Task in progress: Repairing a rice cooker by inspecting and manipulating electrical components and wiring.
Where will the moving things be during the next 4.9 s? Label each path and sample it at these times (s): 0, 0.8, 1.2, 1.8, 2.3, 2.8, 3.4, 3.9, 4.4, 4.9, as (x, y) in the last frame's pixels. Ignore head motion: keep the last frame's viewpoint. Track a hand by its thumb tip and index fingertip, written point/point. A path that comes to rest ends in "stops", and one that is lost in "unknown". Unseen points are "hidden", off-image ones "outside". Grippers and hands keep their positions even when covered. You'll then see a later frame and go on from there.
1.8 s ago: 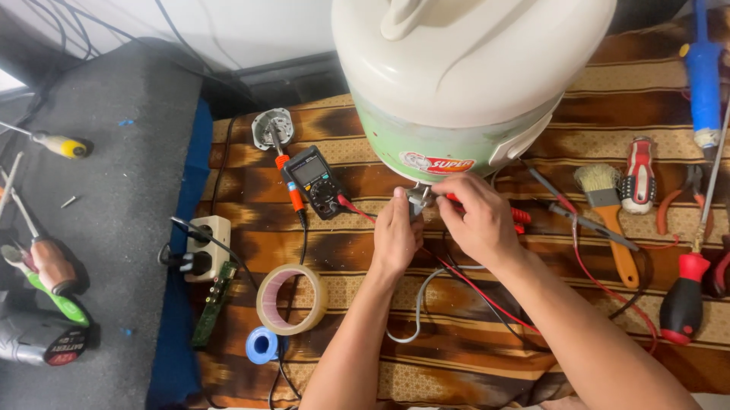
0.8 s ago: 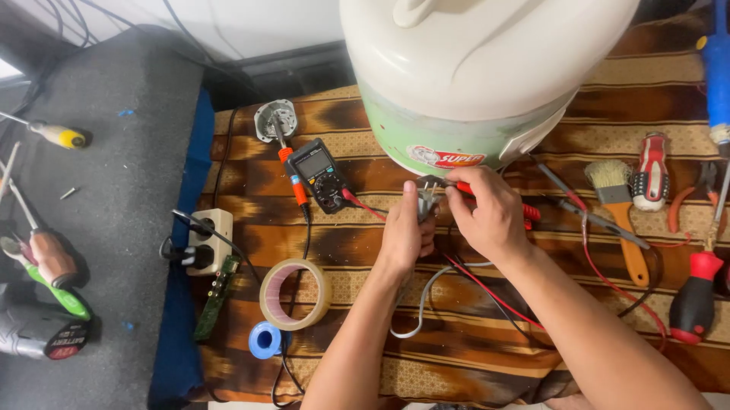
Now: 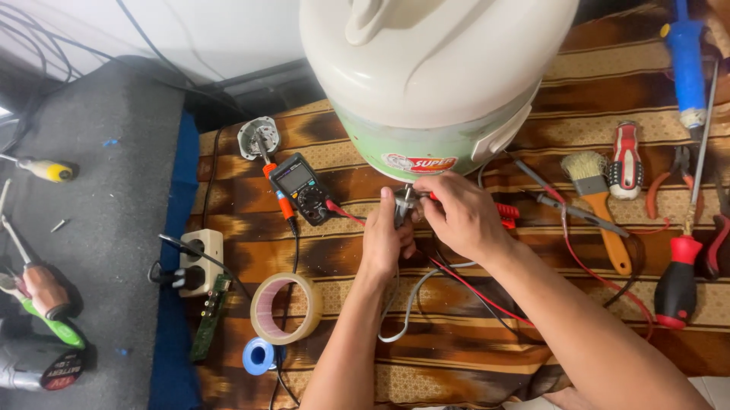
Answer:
red utility knife: (508, 212) (515, 214) (514, 214) (519, 217) (515, 222) (515, 227) (519, 219) (514, 217) (518, 219) (514, 223)
left hand: (386, 188)/(419, 219) (399, 194)/(414, 212) (402, 193)/(413, 210) (384, 194)/(407, 206) (397, 199)/(406, 204) (395, 199)/(406, 205) (392, 196)/(410, 212) (393, 197)/(414, 211) (397, 196)/(411, 210) (386, 196)/(405, 210)
right hand: (421, 196)/(414, 186) (427, 189)/(422, 182) (426, 190)/(422, 183) (434, 184)/(424, 176) (429, 188)/(417, 184) (428, 193)/(418, 192) (434, 180)/(426, 172) (427, 189)/(429, 176) (429, 185)/(420, 182) (427, 191)/(420, 188)

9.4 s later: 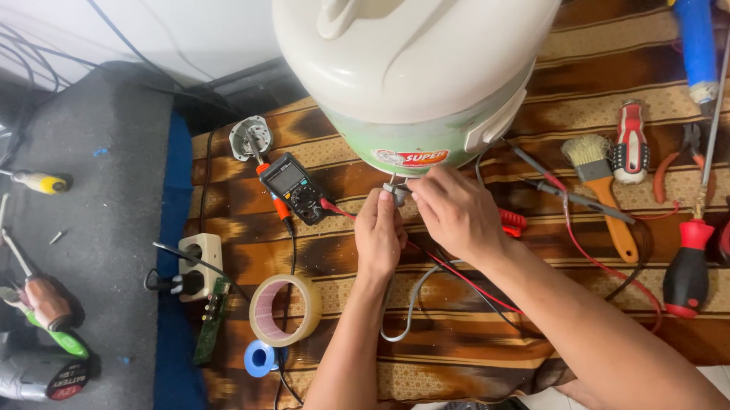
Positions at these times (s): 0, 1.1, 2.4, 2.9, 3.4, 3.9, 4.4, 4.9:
gray power plug with cord: (395, 194) (396, 196) (386, 191) (400, 191) (400, 194) (409, 188) stops
left hand: (383, 195)/(402, 207) (387, 193)/(406, 209) (380, 197)/(393, 198) (396, 197)/(401, 198) stops
right hand: (415, 191)/(413, 194) (425, 184)/(423, 183) (428, 183)/(425, 179) (424, 176)/(426, 165) (427, 177)/(426, 169) (430, 178)/(426, 171) (425, 179)/(424, 182) (426, 181)/(428, 186)

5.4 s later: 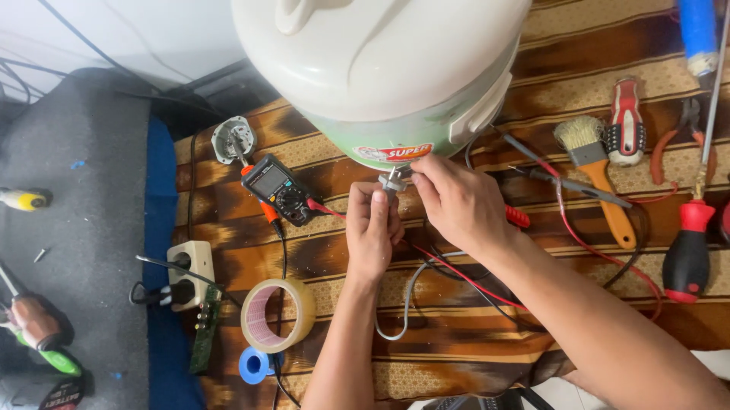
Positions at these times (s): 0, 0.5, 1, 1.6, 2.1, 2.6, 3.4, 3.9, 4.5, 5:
left hand: (377, 194)/(388, 191) (380, 194)/(389, 192) (384, 194)/(393, 191) (381, 193)/(389, 192) (376, 191)/(387, 192) (367, 194)/(382, 196) (372, 192)/(385, 191) (369, 189)/(385, 191) (372, 190)/(382, 186) (399, 199)/(394, 185)

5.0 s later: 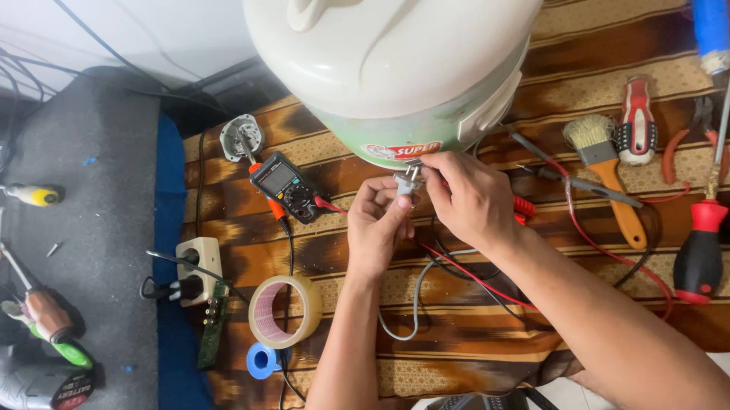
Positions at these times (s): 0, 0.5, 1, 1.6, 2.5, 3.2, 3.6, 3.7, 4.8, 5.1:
red utility knife: (522, 206) (520, 206) (522, 209) (528, 204) (525, 207) (522, 197) (519, 189) (519, 187) (516, 174) (517, 180)
left hand: (405, 197)/(399, 183) (402, 197)/(394, 186) (399, 196)/(396, 185) (394, 193)/(393, 184) (389, 192)/(394, 188) (408, 201)/(389, 182) (411, 202)/(392, 187) (413, 202)/(393, 188) (403, 203)/(397, 196) (404, 204)/(400, 198)
right hand: (421, 165)/(420, 162) (422, 173)/(420, 172) (426, 166)/(422, 163) (423, 172)/(420, 179) (422, 170)/(420, 174) (428, 164)/(418, 161) (426, 165)/(413, 162) (426, 164)/(413, 162) (420, 168)/(406, 167) (420, 169)/(414, 154)

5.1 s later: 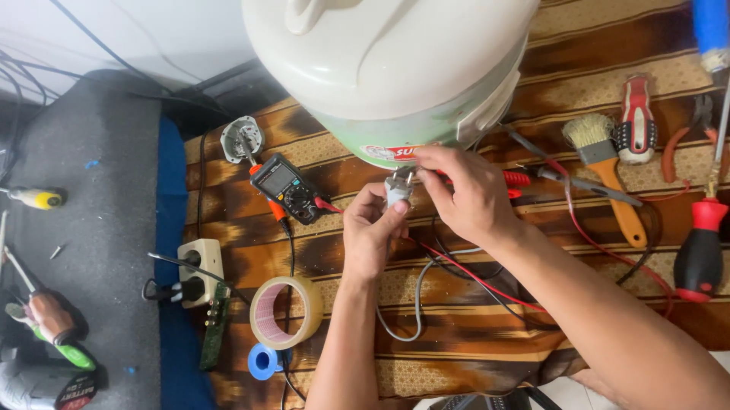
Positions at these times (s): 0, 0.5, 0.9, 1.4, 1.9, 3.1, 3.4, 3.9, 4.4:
gray power plug with cord: (398, 190) (402, 189) (410, 193) (399, 189) (401, 187) (394, 184) (393, 181) (388, 182) (382, 182)
left hand: (404, 204)/(399, 198) (405, 202)/(408, 194) (413, 206)/(414, 198) (402, 200)/(408, 193) (402, 198)/(411, 192) (389, 197)/(404, 193) (386, 193)/(407, 188) (379, 191)/(404, 185) (368, 185)/(406, 187)
right hand: (419, 169)/(413, 154) (419, 168)/(424, 156) (422, 162)/(425, 150) (432, 160)/(440, 151) (421, 163)/(422, 157) (420, 168)/(422, 168) (420, 167)/(420, 166) (425, 160)/(424, 153) (421, 163)/(415, 157)

